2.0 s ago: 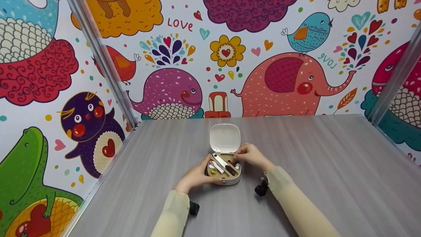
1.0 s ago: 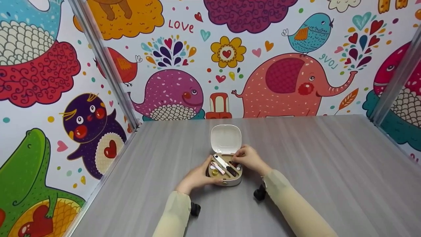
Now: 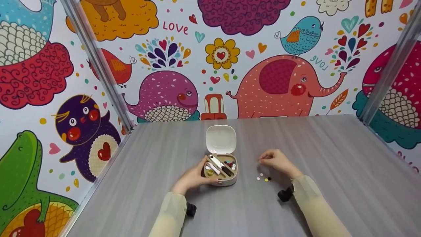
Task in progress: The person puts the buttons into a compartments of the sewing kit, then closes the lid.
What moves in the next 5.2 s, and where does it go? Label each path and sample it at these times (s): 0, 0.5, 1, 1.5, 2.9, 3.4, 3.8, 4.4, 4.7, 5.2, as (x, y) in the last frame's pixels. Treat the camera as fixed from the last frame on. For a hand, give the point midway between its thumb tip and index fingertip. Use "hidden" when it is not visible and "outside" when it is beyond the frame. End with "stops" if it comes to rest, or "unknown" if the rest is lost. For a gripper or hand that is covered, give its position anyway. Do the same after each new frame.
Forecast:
pale pink button: (262, 174) (262, 174) (262, 174) (262, 175) (265, 173) (267, 172) (265, 170) (255, 163) (247, 159) (239, 158)
right hand: (259, 164) (261, 173) (261, 177) (261, 177) (265, 174) (267, 173) (265, 172) (255, 164) (246, 161) (238, 159)

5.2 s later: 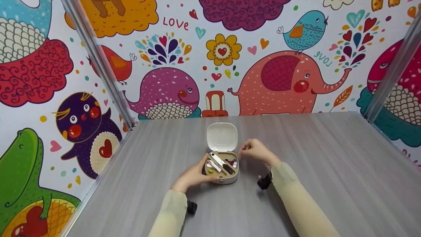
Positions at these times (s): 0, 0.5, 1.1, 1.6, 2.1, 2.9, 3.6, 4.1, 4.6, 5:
pale pink button: (240, 156) (234, 157) (231, 158) stops
right hand: (239, 157) (233, 159) (232, 160) (232, 161) (235, 159) (267, 173) (271, 180) (272, 181) (274, 180) (274, 174)

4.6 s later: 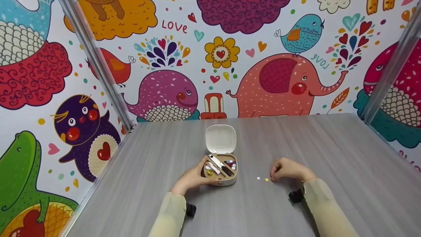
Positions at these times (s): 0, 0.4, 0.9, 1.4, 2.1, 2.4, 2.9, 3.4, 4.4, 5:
black button: (272, 178) (273, 174) (272, 170) (267, 165) (256, 159) (249, 157) (236, 157) (233, 158) stops
right hand: (273, 181) (273, 176) (273, 171) (267, 165) (256, 159) (249, 159) (236, 160) (233, 161) (233, 161) (248, 162)

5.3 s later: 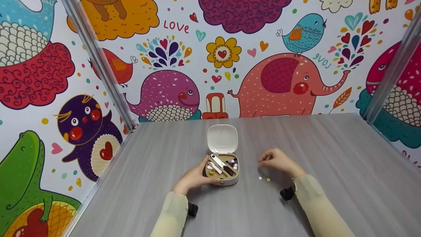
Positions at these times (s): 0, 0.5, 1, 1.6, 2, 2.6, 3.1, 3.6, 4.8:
yellow button: (268, 180) (268, 180) (268, 180) (271, 179) (271, 179) (271, 175) (270, 171) (265, 167) (240, 158)
right hand: (259, 166) (269, 181) (268, 183) (270, 183) (271, 183) (272, 176) (271, 172) (265, 169) (240, 160)

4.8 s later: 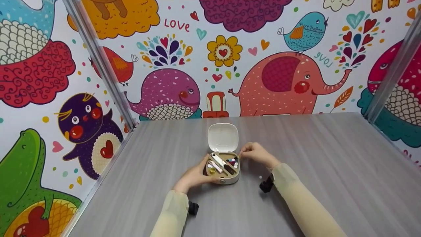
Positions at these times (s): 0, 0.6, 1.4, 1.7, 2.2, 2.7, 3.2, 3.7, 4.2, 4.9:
yellow button: (240, 157) (232, 155) (226, 157) stops
right hand: (240, 159) (233, 158) (227, 160) (226, 161) (226, 161) (229, 159) (250, 163) (260, 173) (259, 179) (261, 180)

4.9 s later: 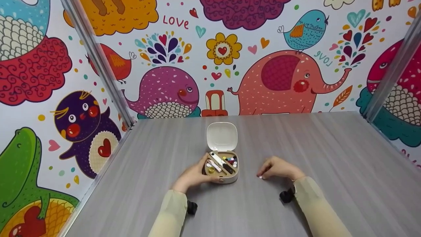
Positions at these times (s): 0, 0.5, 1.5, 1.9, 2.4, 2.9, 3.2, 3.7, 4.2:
white button: (261, 176) (262, 177) (263, 176) (263, 175) (263, 174) (258, 169) (252, 163) (242, 160) (236, 156)
right hand: (260, 180) (262, 180) (263, 177) (263, 176) (262, 175) (257, 170) (251, 165) (241, 162) (236, 158)

